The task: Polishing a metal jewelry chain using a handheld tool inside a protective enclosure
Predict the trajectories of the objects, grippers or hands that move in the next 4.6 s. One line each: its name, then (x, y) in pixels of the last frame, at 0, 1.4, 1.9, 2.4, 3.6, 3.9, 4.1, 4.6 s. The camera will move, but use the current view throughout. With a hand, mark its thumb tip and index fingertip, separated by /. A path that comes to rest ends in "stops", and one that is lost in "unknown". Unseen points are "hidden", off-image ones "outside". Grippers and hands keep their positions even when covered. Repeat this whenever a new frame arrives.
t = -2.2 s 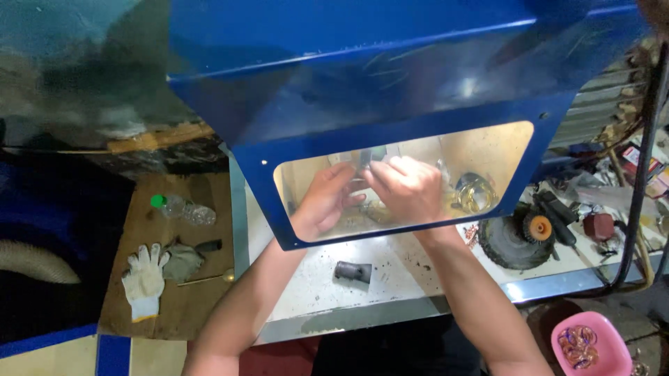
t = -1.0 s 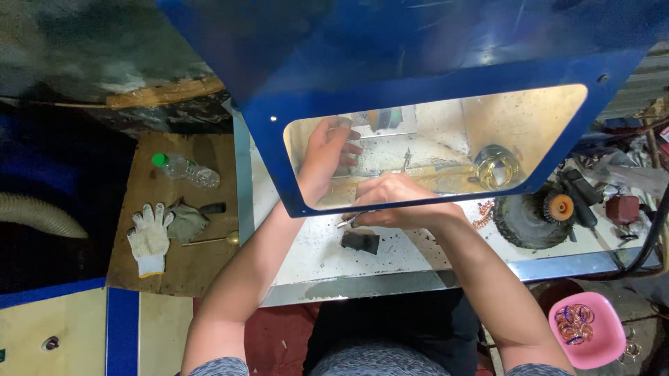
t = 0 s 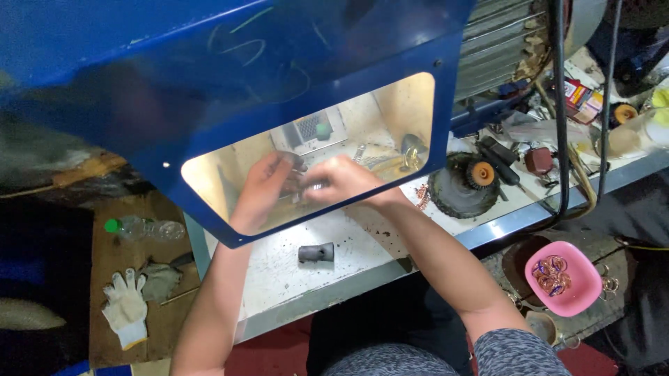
silver twisted metal jewelry chain: (317, 183) (306, 155) (326, 148) (327, 148) (331, 148) (328, 148) (328, 148) (317, 153)
dark smartphone: hidden (164, 146) (164, 146) (169, 157) outside (153, 226) (190, 202) hidden
left hand: (288, 158)/(297, 155) (303, 170)/(292, 148) (196, 203)/(181, 196) (209, 171)/(205, 161) outside (156, 229)/(146, 213) (223, 195)/(211, 171) (217, 199)/(217, 198)
right hand: (306, 196)/(299, 190) (321, 153)/(320, 148) (324, 153)/(325, 147) (324, 153)/(325, 148) (325, 155)/(328, 147) (326, 155)/(325, 150) (324, 155)/(325, 150) (317, 160)/(316, 154)

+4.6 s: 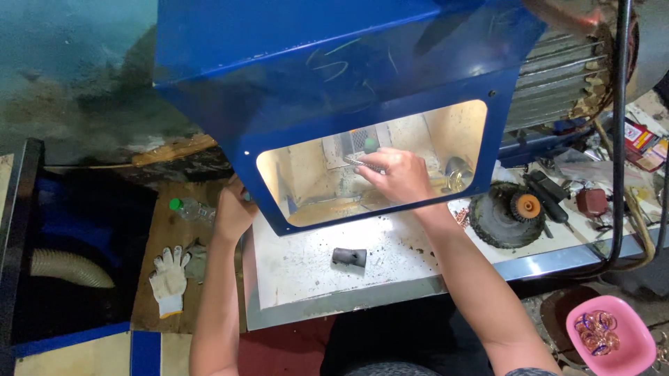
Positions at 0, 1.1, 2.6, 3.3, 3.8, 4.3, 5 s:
silver twisted metal jewelry chain: (361, 163) (351, 158) (353, 152) (346, 169) (355, 152) (346, 151) (332, 156)
left hand: (265, 192)/(266, 191) (347, 167)/(346, 153) (342, 160)/(338, 151) (344, 181)/(338, 169) (343, 160)/(338, 155) (337, 157)/(335, 150) (330, 164)/(325, 156)
right hand: (360, 168)/(360, 163) (360, 161)/(360, 157) (356, 152)/(357, 155) (353, 167)/(350, 164) (363, 153)/(363, 154) (358, 152)/(357, 153) (352, 154)/(354, 158)

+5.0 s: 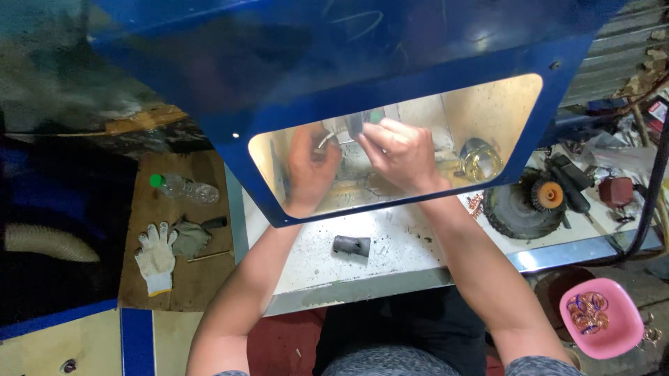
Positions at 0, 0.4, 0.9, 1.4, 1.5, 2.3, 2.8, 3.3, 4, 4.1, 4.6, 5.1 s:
silver twisted metal jewelry chain: (337, 134) (359, 140) (364, 136) (363, 129) (362, 124) (354, 128) (347, 128) (358, 143) (353, 125) (349, 124) (351, 128) (350, 140)
left hand: (333, 143)/(327, 133) (351, 147)/(349, 140) (347, 144)/(349, 137) (347, 137)/(347, 128) (347, 137)/(347, 128) (338, 137)/(340, 129) (334, 141)/(335, 132) (344, 148)/(340, 139) (343, 135)/(343, 124) (340, 135)/(340, 124) (343, 139)/(344, 130) (335, 146)/(336, 132)
right hand: (361, 133)/(362, 137) (369, 142)/(368, 140) (379, 140)/(378, 136) (378, 133)/(375, 130) (378, 133)/(375, 131) (370, 132)/(371, 138) (367, 134)/(367, 137) (369, 144)/(364, 139) (370, 132)/(373, 143) (367, 131)/(374, 146) (369, 132)/(373, 147) (369, 144)/(364, 141)

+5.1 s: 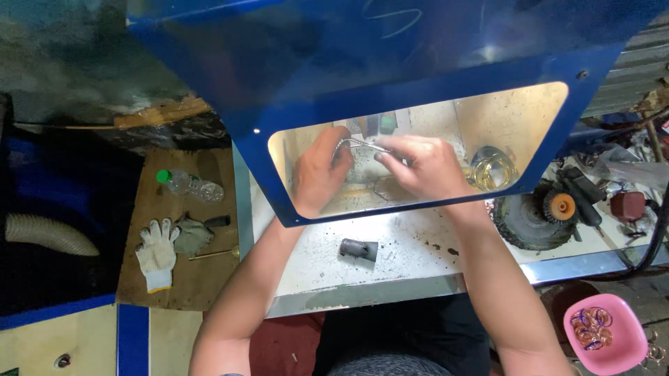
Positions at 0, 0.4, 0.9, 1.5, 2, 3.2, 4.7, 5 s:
silver twisted metal jewelry chain: (361, 143) (373, 139) (359, 129) (352, 125) (376, 217) (370, 146) (354, 127) (353, 126)
left hand: (345, 148)/(347, 135) (357, 152)/(351, 137) (354, 140)/(351, 127) (345, 142)/(340, 126) (356, 229)/(367, 220) (351, 152)/(355, 142) (358, 136)/(354, 122) (358, 134)/(353, 123)
right hand: (380, 147)/(376, 145) (390, 143)/(392, 140) (382, 138)/(382, 141) (375, 133)/(380, 148) (392, 216)/(384, 213) (395, 159)/(389, 158) (383, 140)/(380, 143) (382, 140)/(380, 143)

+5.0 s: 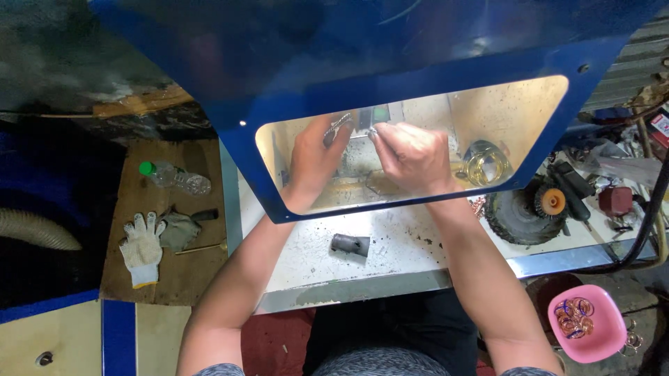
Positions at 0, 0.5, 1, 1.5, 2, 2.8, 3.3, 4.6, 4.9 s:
silver twisted metal jewelry chain: (347, 117) (346, 116) (349, 131) (370, 213) (366, 213) (364, 134) (358, 123) (348, 117) (348, 116)
left hand: (352, 125)/(347, 114) (347, 123)/(349, 111) (347, 143)/(348, 129) (345, 227)/(357, 215) (344, 228)/(358, 218) (352, 139)/(353, 127) (347, 126)/(348, 115) (339, 125)/(340, 113) (336, 124)/(338, 113)
right hand: (376, 132)/(374, 135) (374, 127)/(375, 140) (375, 145)/(368, 148) (380, 220)/(371, 213) (383, 218)/(374, 212) (391, 144)/(384, 146) (374, 138)/(373, 137) (368, 130)/(371, 134) (367, 130)/(370, 135)

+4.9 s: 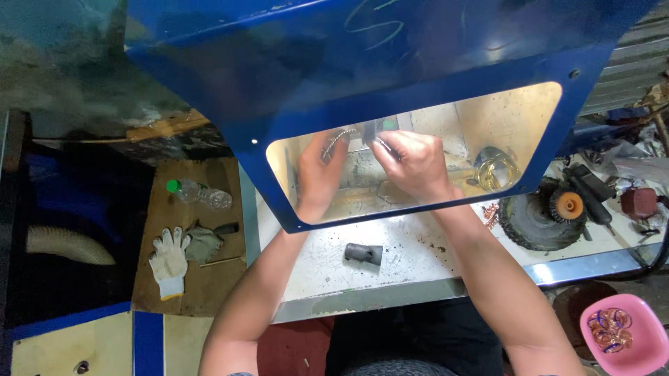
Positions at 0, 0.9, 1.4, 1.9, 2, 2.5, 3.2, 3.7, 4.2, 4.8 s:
silver twisted metal jewelry chain: (354, 128) (381, 225) (380, 223) (365, 148) (365, 148) (351, 137) (350, 135) (350, 142) (370, 164) (364, 157)
left hand: (343, 137)/(345, 127) (359, 240)/(373, 231) (361, 239)/(372, 233) (358, 157)/(359, 143) (356, 156)/(358, 144) (355, 142)/(352, 133) (354, 144)/(352, 133) (355, 147)/(351, 138) (359, 172)/(360, 161) (359, 164)/(358, 152)
right hand: (373, 141)/(376, 146) (400, 227)/(394, 220) (400, 219)/(393, 213) (380, 153)/(379, 142) (380, 150)/(380, 143) (370, 142)/(372, 145) (373, 142)/(372, 143) (372, 143)/(370, 145) (377, 167)/(371, 158) (378, 155)/(369, 151)

